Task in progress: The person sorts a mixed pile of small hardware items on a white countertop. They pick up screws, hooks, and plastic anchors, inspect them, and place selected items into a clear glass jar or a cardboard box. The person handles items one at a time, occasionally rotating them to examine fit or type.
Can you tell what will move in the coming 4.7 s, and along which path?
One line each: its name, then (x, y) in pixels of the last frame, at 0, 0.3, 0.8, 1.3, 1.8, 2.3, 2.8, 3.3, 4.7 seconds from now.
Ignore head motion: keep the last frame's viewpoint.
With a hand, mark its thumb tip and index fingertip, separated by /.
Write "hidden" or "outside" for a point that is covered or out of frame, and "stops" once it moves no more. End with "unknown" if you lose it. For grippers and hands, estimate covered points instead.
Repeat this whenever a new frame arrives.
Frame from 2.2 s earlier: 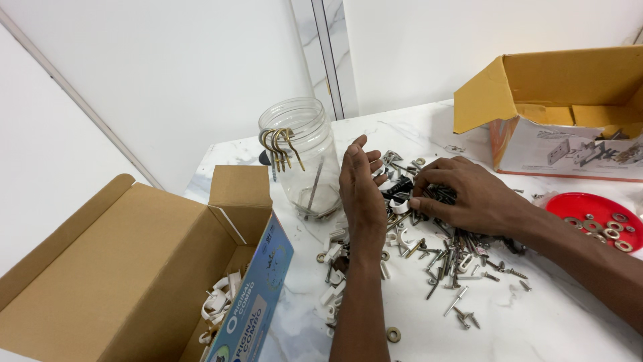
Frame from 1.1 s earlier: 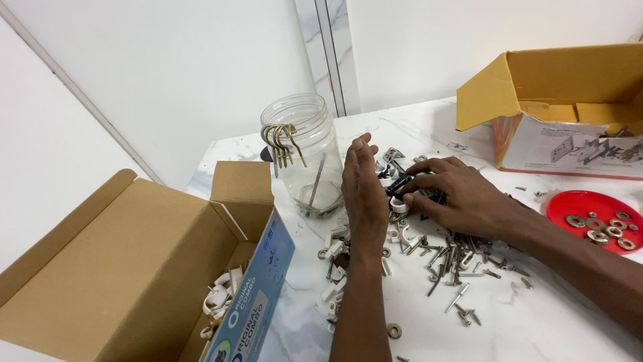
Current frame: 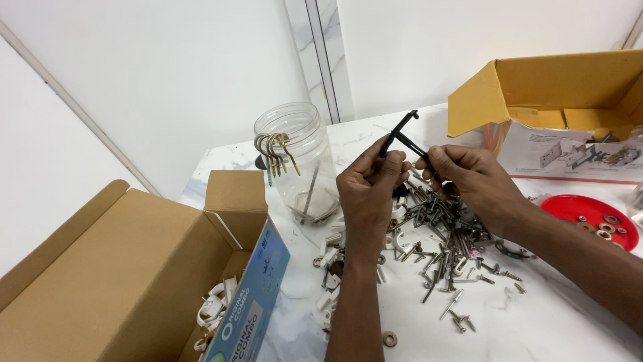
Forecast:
black T-shaped plastic bracket: (406, 141) (406, 141) (405, 145) (402, 139) (415, 142) (458, 126) (523, 104) (562, 121) hidden
left hand: (400, 155)/(392, 137) (402, 155)/(391, 135) (398, 154)/(385, 135) (394, 154)/(382, 133) (406, 154)/(396, 133) (459, 162)/(433, 127) (540, 186)/(508, 136) (587, 206)/(551, 146) (448, 168)/(453, 157)
right hand: (434, 149)/(418, 174) (436, 147)/(426, 178) (445, 142)/(436, 180) (466, 133)/(437, 161) (451, 153)/(434, 177) (481, 148)/(464, 163) (540, 129)/(513, 144) (569, 128)/(539, 142) (470, 142)/(455, 160)

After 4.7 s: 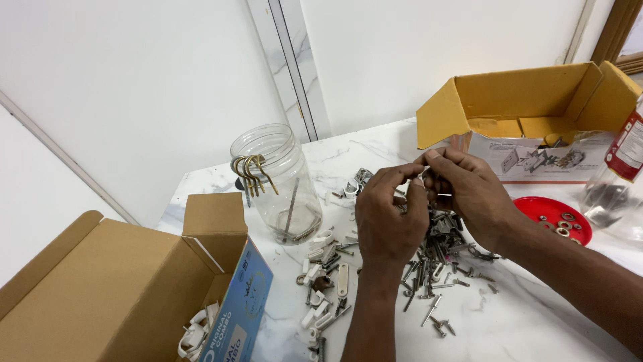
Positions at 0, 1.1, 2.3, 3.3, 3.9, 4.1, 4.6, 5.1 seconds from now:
black plastic knob with metal screw: (376, 201) (376, 201) (376, 201) (364, 168) (380, 167) (381, 165) (385, 170) (390, 171)
left hand: (415, 179)/(420, 168) (365, 202)/(359, 184) (374, 208)/(361, 207) (368, 173)/(359, 155) (385, 174)/(374, 157) (388, 173)/(371, 155) (382, 167)/(377, 167) (374, 164)/(376, 181)
right hand: (435, 153)/(423, 171) (394, 198)/(393, 192) (398, 199)/(398, 197) (409, 186)/(405, 185) (408, 192)/(404, 184) (410, 189)/(405, 185) (429, 166)/(405, 178) (434, 163)/(407, 181)

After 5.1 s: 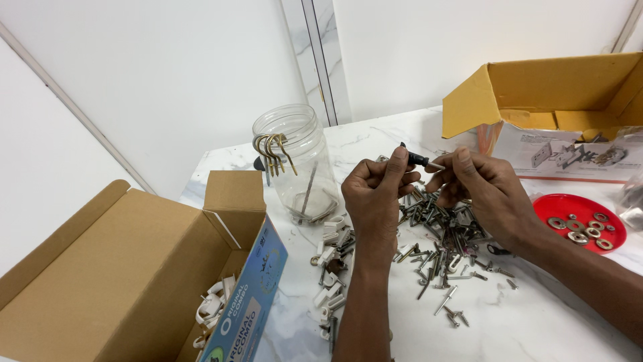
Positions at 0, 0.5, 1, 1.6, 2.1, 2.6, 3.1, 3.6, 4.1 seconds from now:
black plastic knob with metal screw: (416, 159) (414, 158) (410, 170) (428, 147) (502, 118) (538, 124) hidden hidden hidden
left hand: (400, 151)/(401, 169) (399, 153)/(399, 165) (379, 168)/(398, 161) (410, 155)/(419, 152) (502, 177)/(479, 135) (516, 188)/(500, 146) (500, 181)/(488, 149) (428, 176)/(442, 148) (404, 177)/(422, 156)
right hand: (463, 153)/(431, 171) (444, 168)/(427, 181) (442, 169)/(430, 179) (452, 167)/(440, 172) (498, 149)/(480, 157) (537, 129)/(518, 146) (522, 131)/(504, 145) (486, 154)/(474, 138) (467, 170)/(461, 151)

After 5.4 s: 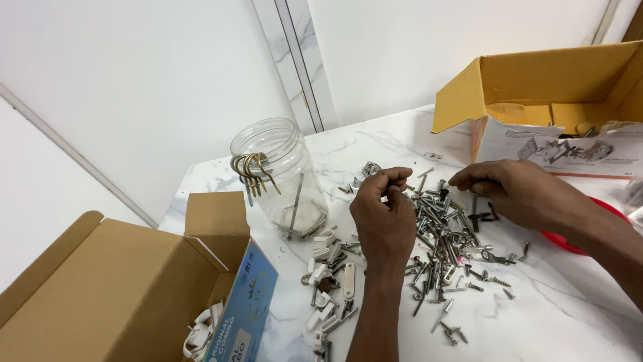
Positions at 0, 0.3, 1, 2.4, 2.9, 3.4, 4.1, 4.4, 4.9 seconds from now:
left hand: (391, 189)/(407, 174) (391, 187)/(406, 174) (399, 186)/(409, 170) (414, 175)/(407, 162) (406, 168)/(403, 167) (405, 166)/(409, 174) (407, 169)/(411, 167) (411, 172)/(410, 165) (398, 176)/(403, 172)
right hand: (473, 189)/(458, 183) (486, 197)/(457, 181) (474, 197)/(466, 191) (425, 162)/(416, 153) (426, 160)/(417, 143) (430, 158)/(418, 149) (421, 173)/(408, 169) (419, 177)/(412, 170) (417, 178)/(407, 169)

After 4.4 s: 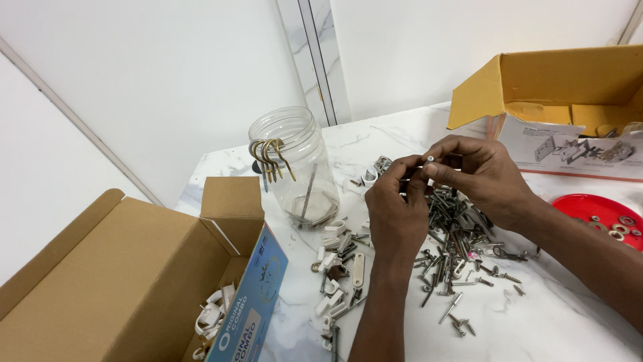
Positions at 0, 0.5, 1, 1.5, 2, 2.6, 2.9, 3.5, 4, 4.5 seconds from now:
left hand: (424, 166)/(424, 159) (411, 169)/(417, 165) (414, 172)/(416, 164) (421, 172)/(419, 164) (420, 169)/(422, 172) (415, 156)/(415, 165) (415, 157)/(414, 164) (423, 170)/(416, 170) (407, 169)/(410, 165) (416, 177)/(417, 168)
right hand: (432, 172)/(425, 165) (430, 172)/(420, 163) (428, 175)/(420, 168) (430, 173)/(423, 168) (431, 167)/(420, 145) (441, 151)/(438, 158) (438, 158)/(428, 152) (427, 175)/(417, 164) stops

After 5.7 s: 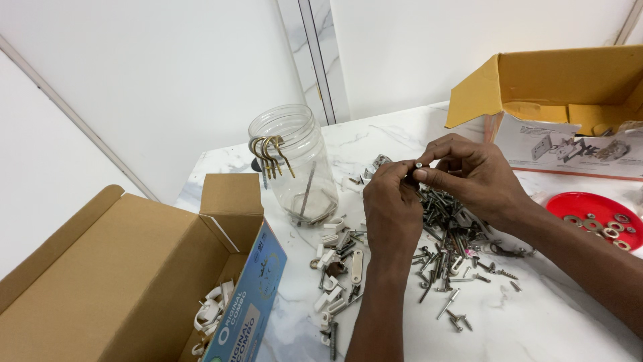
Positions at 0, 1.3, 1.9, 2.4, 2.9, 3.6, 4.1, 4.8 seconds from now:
short silver metal pin: (418, 166) (418, 163) (402, 157) (354, 122) (304, 120) hidden hidden hidden
left hand: (411, 174)/(414, 166) (404, 166)/(410, 170) (390, 154)/(393, 153) (382, 154)/(349, 130) (347, 166)/(312, 132) (351, 163)/(316, 134) (365, 175)/(372, 146) (371, 195)/(393, 174)
right hand: (424, 176)/(420, 169) (429, 173)/(421, 160) (421, 165)/(409, 154) (370, 133)/(363, 124) (318, 127)/(313, 121) (322, 132)/(315, 124) (391, 147)/(383, 141) (405, 250)/(398, 237)

